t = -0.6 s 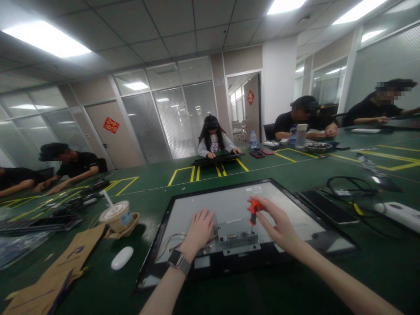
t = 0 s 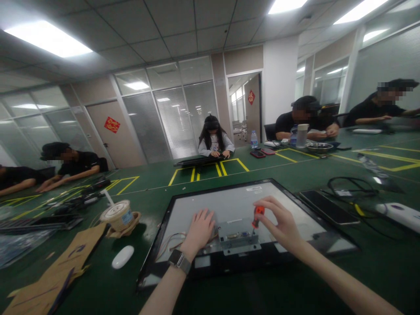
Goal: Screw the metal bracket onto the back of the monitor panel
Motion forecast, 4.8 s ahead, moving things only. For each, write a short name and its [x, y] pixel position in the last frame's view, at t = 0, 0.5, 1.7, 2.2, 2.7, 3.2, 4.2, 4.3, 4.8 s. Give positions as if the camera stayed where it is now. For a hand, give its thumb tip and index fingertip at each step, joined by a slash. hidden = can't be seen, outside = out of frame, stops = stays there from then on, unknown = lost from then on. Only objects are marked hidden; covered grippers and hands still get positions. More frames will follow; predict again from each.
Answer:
right hand: [258, 213]/[253, 206] [256, 213]/[251, 201] [256, 213]/[252, 198] [256, 212]/[251, 198] [256, 212]/[252, 200] stops

